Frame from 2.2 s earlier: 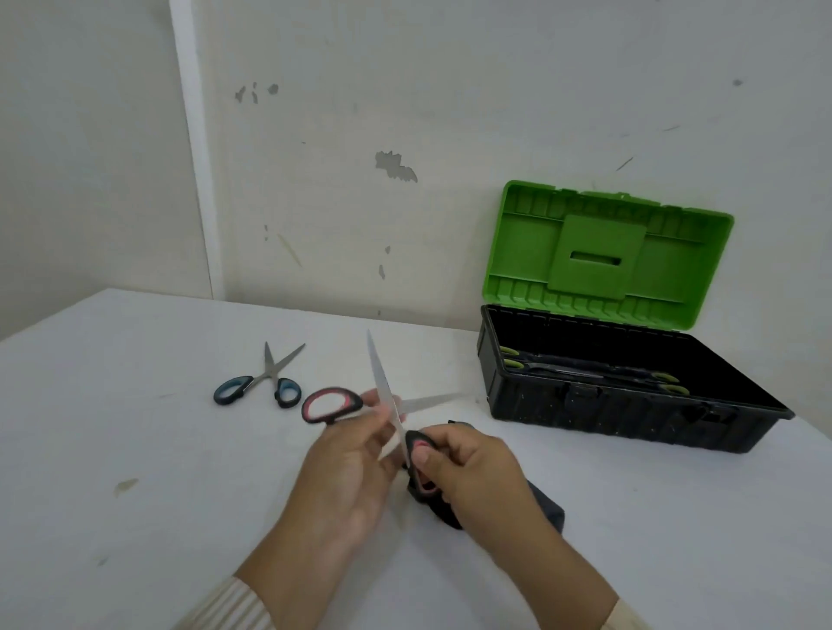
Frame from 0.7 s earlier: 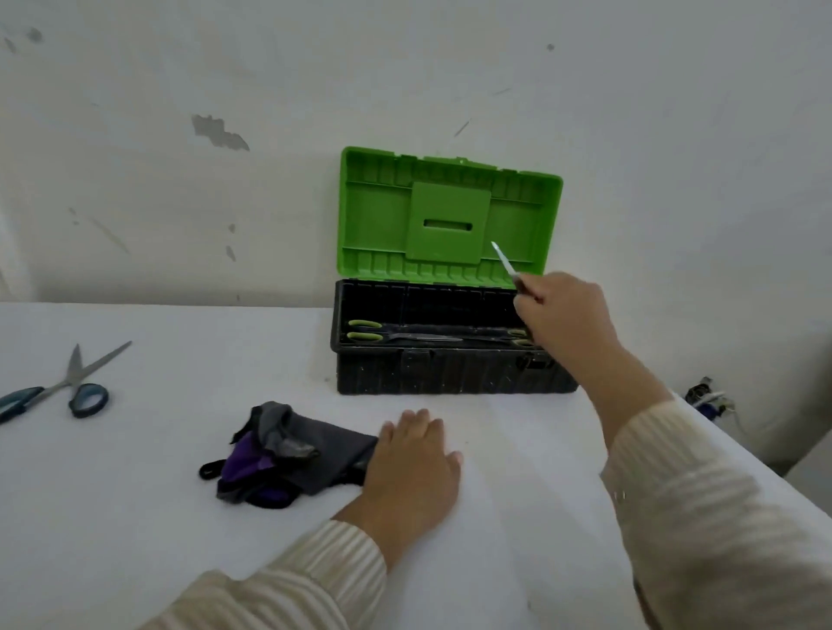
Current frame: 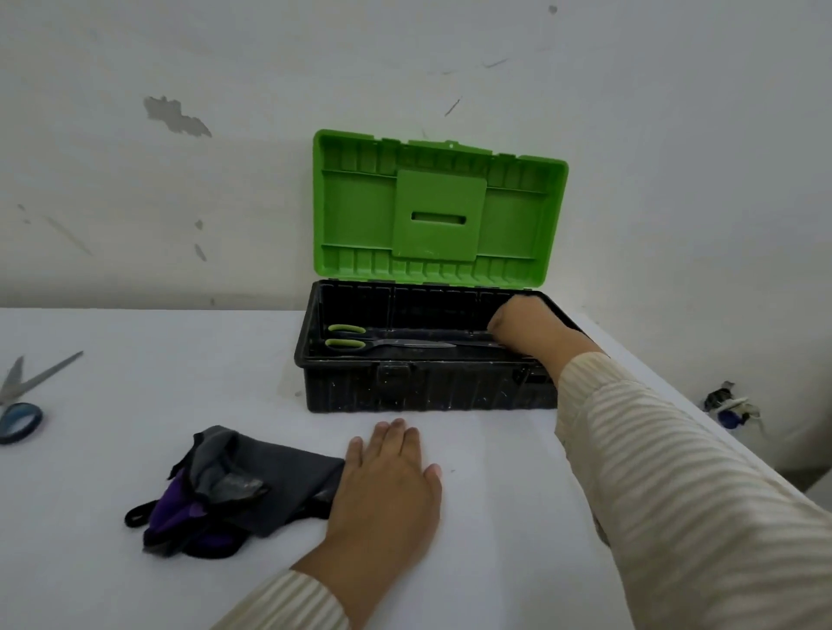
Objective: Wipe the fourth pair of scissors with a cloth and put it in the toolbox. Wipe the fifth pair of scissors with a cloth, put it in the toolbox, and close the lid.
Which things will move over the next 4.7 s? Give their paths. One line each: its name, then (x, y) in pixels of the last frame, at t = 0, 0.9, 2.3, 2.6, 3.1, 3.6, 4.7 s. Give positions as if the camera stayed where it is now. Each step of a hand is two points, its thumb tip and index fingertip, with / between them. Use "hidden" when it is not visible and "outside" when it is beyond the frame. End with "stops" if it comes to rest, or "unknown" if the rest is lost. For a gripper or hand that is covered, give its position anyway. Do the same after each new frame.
blue and black handled scissors: (10, 395) (3, 404) (122, 508) (132, 501) (129, 506) (131, 507) (85, 468)
gray and purple cloth: (234, 491) (195, 495) (144, 487) (181, 490) (174, 494) (161, 485) (176, 495)
left hand: (431, 456)/(410, 411) outside (94, 514)/(54, 556) (106, 513)/(63, 559) (104, 518)/(58, 565) (98, 519)/(60, 562) (84, 481)/(97, 498)
right hand: (503, 325)/(498, 339) (148, 474)/(160, 487) (175, 439)/(138, 416) (110, 480)/(111, 494) (110, 476)/(103, 474) (121, 482)/(102, 483) (92, 516)/(83, 557)

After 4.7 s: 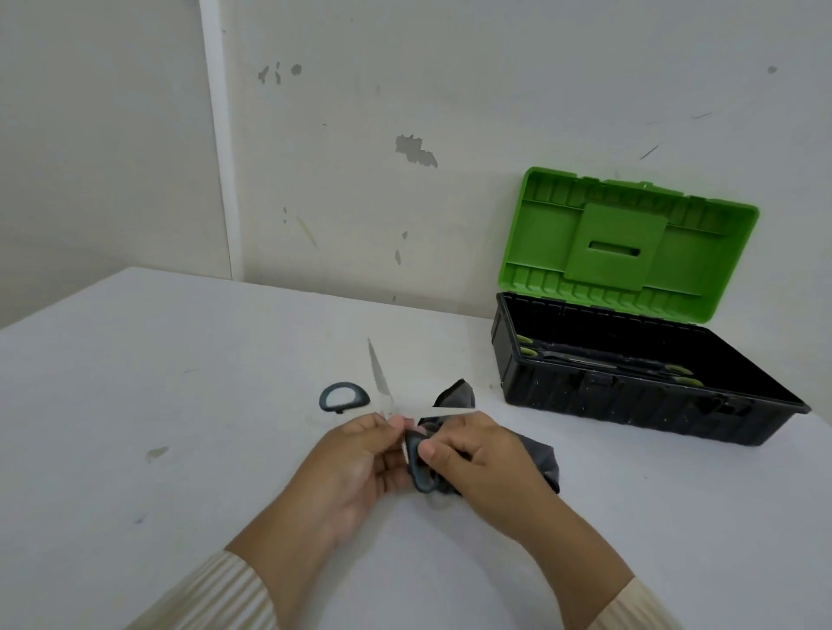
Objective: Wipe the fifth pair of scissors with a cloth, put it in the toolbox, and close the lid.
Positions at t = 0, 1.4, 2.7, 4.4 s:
blue and black handled scissors: (391, 412) (429, 432) (430, 433) (418, 445)
gray and purple cloth: (487, 442) (470, 450) (492, 445) (476, 447)
left hand: (405, 420)/(418, 433) (423, 435)/(419, 467) (422, 433)/(418, 467) (427, 452)/(407, 470)
right hand: (421, 445)/(426, 471) (469, 398)/(458, 399) (430, 418)/(423, 425) (447, 434)/(424, 426)

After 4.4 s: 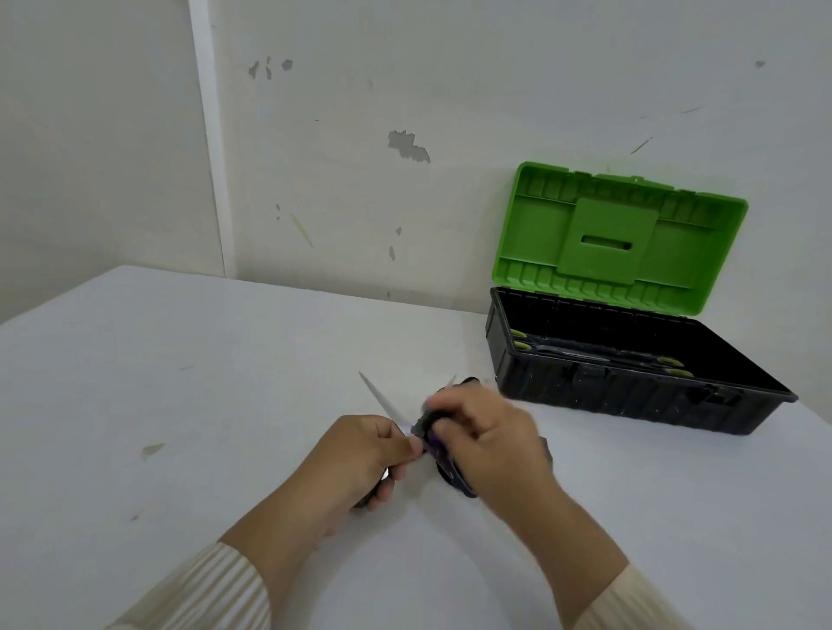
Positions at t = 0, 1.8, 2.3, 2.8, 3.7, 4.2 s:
blue and black handled scissors: (413, 438) (415, 440) (419, 444) (412, 421) (423, 429) (425, 431)
gray and purple cloth: (471, 439) (489, 435) (479, 439) (468, 434) (494, 432) (494, 436)
left hand: (423, 445)/(403, 463) (420, 448)/(398, 467) (420, 449)/(396, 468) (406, 424)/(409, 434) (421, 430)/(414, 457) (427, 426)/(419, 458)
right hand: (442, 427)/(419, 419) (433, 419)/(414, 417) (443, 419)/(430, 417) (433, 435)/(435, 447) (431, 424)/(415, 424) (429, 426)/(409, 421)

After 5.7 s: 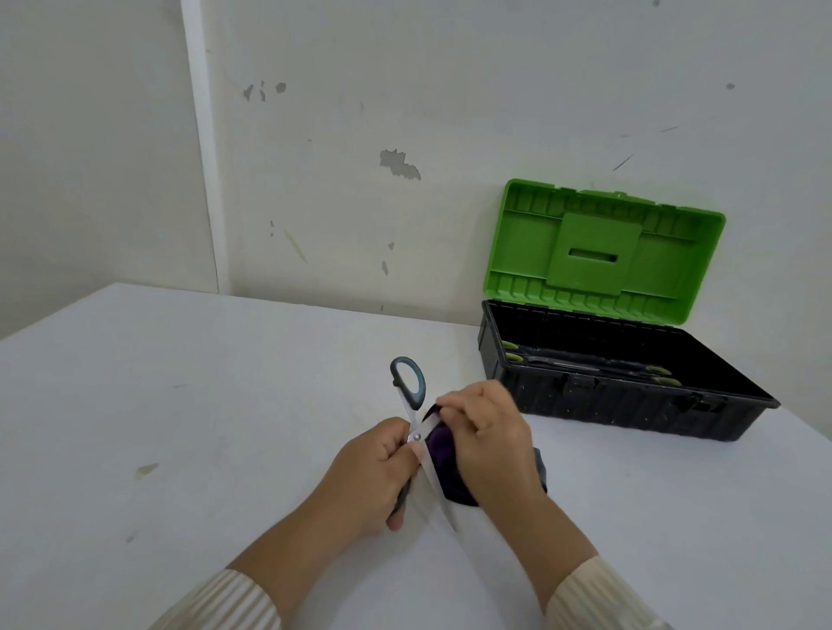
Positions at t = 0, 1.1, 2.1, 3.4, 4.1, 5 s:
blue and black handled scissors: (416, 436) (421, 438) (411, 434) (341, 389) (411, 397) (438, 407)
gray and purple cloth: (471, 459) (483, 447) (477, 453) (469, 450) stops
left hand: (415, 438)/(401, 466) (415, 448)/(416, 471) (403, 443)/(404, 459) (350, 405)/(359, 408) (366, 406)/(375, 399) (428, 439)/(449, 427)
right hand: (447, 409)/(433, 406) (417, 430)/(404, 428) (426, 421)/(413, 435) (442, 438)/(421, 438) (437, 423)/(446, 452) (423, 411)/(425, 424)

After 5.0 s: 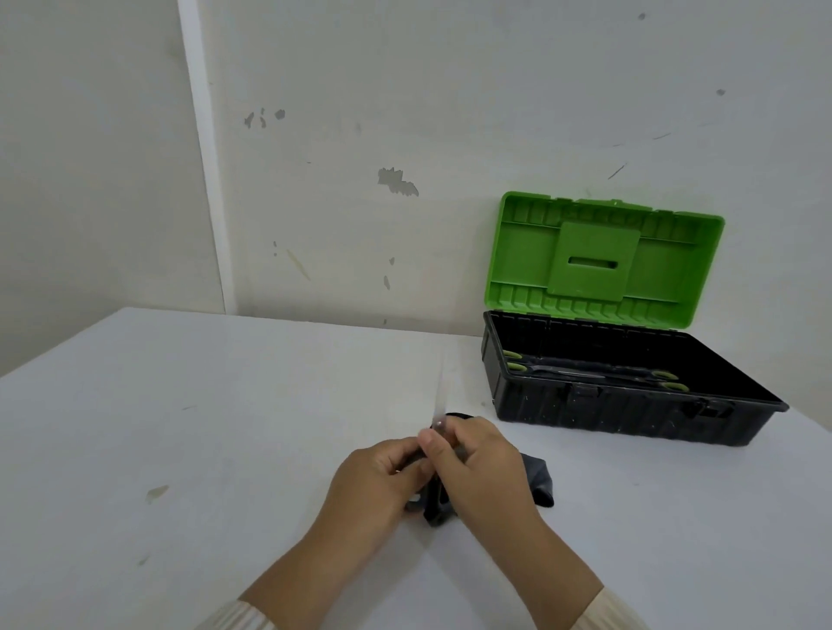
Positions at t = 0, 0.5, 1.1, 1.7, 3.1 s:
blue and black handled scissors: (438, 426) (633, 420) (668, 377) hidden (701, 335)
green toolbox lid: (599, 261) (599, 261) (599, 261) (599, 261) (634, 256)
left hand: (431, 456)/(452, 443) (589, 472)/(567, 423) (604, 462)/(577, 425) (593, 460)/(583, 430) (577, 208)/(560, 210)
right hand: (426, 428)/(428, 441) (604, 418)/(600, 439) (663, 375)/(663, 385) (644, 376)/(631, 380) (628, 213)/(643, 222)

